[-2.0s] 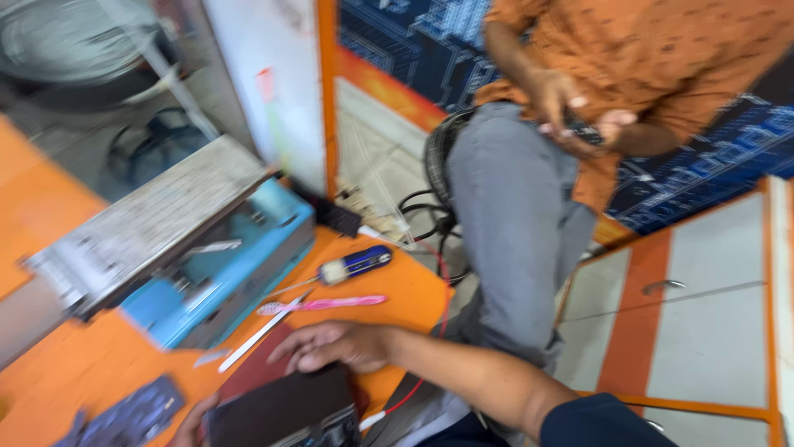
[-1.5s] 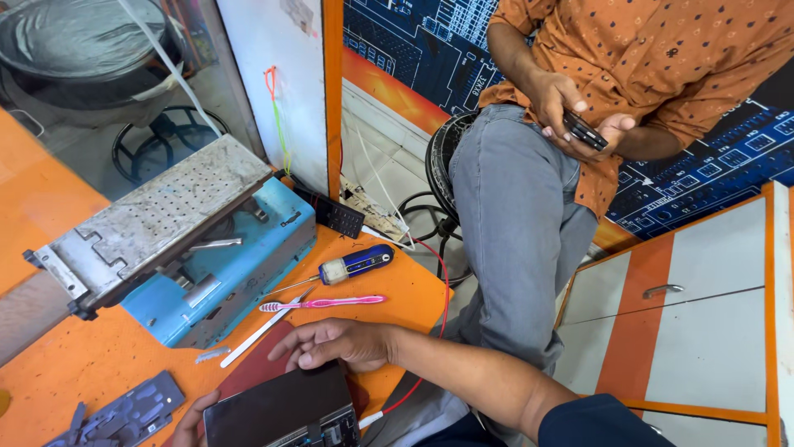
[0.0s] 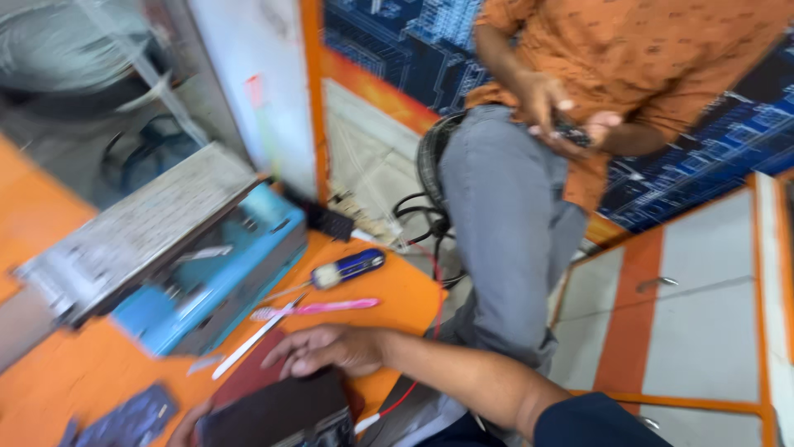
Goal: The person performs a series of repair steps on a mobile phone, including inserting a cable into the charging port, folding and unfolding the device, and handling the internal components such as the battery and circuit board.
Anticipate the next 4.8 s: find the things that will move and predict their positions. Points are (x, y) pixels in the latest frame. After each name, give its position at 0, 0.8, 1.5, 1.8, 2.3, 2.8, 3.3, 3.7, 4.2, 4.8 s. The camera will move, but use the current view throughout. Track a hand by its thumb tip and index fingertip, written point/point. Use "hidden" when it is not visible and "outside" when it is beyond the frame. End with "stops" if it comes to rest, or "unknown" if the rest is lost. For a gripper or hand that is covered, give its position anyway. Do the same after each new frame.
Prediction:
opened foldable phone body: (308, 432) (280, 445) (278, 443) (268, 446) (269, 444) (270, 437) (258, 435) (257, 437) (263, 433) (272, 428)
phone display panel with copper back: (270, 407) (266, 408) (266, 408) (252, 413) (254, 409) (254, 403) (243, 396) (237, 396) (249, 370) (248, 363)
left hand: (247, 446)/(213, 403) outside/(201, 403) outside/(200, 402) outside/(199, 400) outside/(198, 399) outside/(193, 399) outside/(182, 411) outside/(178, 427) outside/(211, 435) (224, 442)/(227, 428)
right hand: (295, 370)/(266, 368) (296, 354)/(270, 349) (296, 352)/(272, 347) (299, 358)/(281, 337) (308, 418)/(271, 369) (307, 405)/(275, 353) (298, 400)/(276, 346) (292, 401)/(272, 348) (287, 393)/(272, 338) (292, 388)/(275, 333)

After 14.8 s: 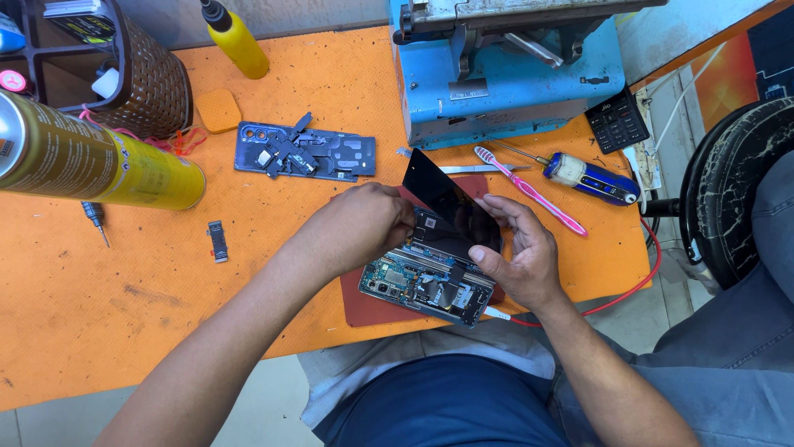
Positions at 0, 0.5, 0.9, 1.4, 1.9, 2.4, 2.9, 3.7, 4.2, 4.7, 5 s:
opened foldable phone body: (431, 263) (430, 264) (431, 262) (444, 267) (430, 263) (433, 260) (437, 246) (421, 234) (415, 236) stops
phone display panel with copper back: (450, 202) (454, 203) (455, 202) (419, 250) (284, 279) (280, 272) stops
left hand: (405, 234)/(406, 229) (398, 234)/(397, 227) (401, 230)/(396, 225) (366, 268)/(381, 236) (263, 267)/(246, 250) (387, 262)/(364, 239) (326, 232)/(405, 208) (328, 235)/(396, 198) (340, 232)/(410, 214) (344, 231)/(409, 212) (348, 233)/(415, 216)
right hand: (474, 252)/(488, 198) (474, 253)/(490, 199) (477, 252)/(490, 198) (482, 264)/(429, 263) (499, 273)/(495, 251) (508, 269)/(508, 233) (521, 263)/(503, 227) (466, 346)/(478, 305) (427, 273)/(422, 242) (414, 272)/(409, 260) (424, 269)/(420, 250)

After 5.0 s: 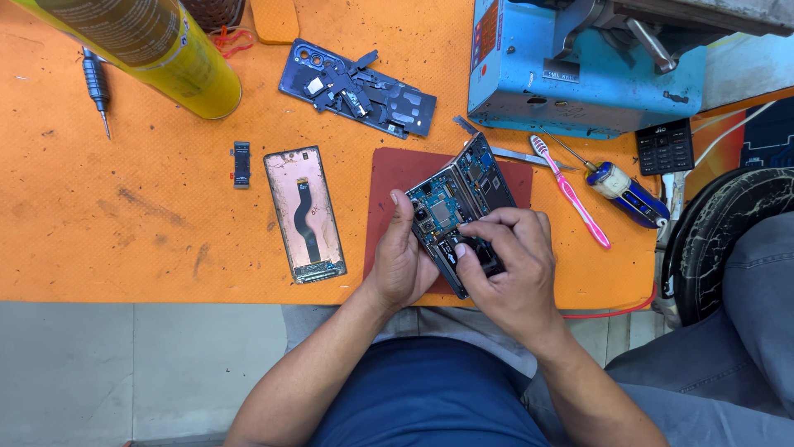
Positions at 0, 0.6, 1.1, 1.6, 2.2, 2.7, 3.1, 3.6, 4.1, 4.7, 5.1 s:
left hand: (392, 190)/(465, 191) (399, 189)/(464, 179) (400, 189)/(459, 161) (397, 188)/(461, 162) (400, 188)/(461, 163) (398, 188)/(460, 162) (399, 187)/(469, 180) (402, 189)/(462, 167) (401, 187)/(463, 162) (397, 188)/(463, 166) (366, 193)/(445, 182)
right hand: (464, 247)/(468, 226) (455, 237)/(466, 228) (455, 233)/(467, 226) (471, 250)/(471, 226) (461, 245)/(460, 234) (454, 250)/(454, 240) (465, 245)/(459, 237) (466, 242)/(452, 233) (462, 233)/(451, 232) (487, 236)/(475, 217) (579, 247)/(594, 219)

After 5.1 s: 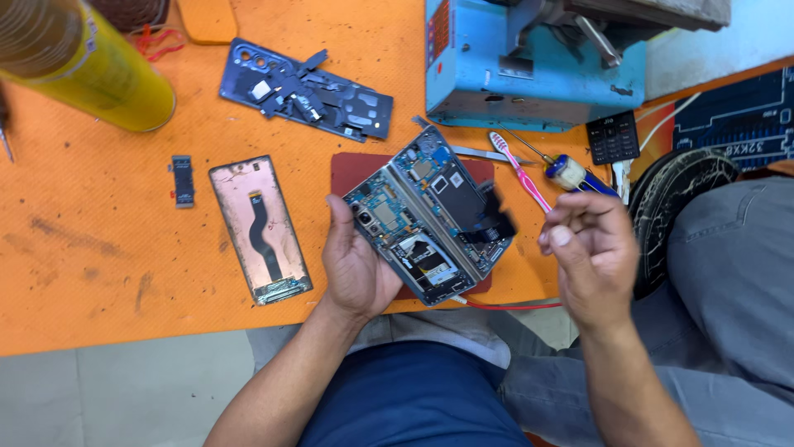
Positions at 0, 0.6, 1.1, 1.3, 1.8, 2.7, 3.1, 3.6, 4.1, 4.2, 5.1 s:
left hand: (329, 197)/(410, 180) (332, 198)/(405, 181) (336, 198)/(410, 181) (337, 198)/(413, 182) (336, 196)/(414, 182) (345, 192)/(423, 178) (353, 187)/(429, 180) (347, 185)/(423, 173) (342, 185)/(418, 171) stops
right hand: (543, 236)/(555, 208) (486, 241)/(525, 228) (477, 248)/(477, 229) (482, 248)/(483, 230) (497, 246)/(500, 230) (478, 239)/(479, 220) (476, 237)/(476, 220) (479, 241)/(486, 237) (473, 245)/(480, 235) (473, 245)/(478, 232) (471, 241)/(473, 221)

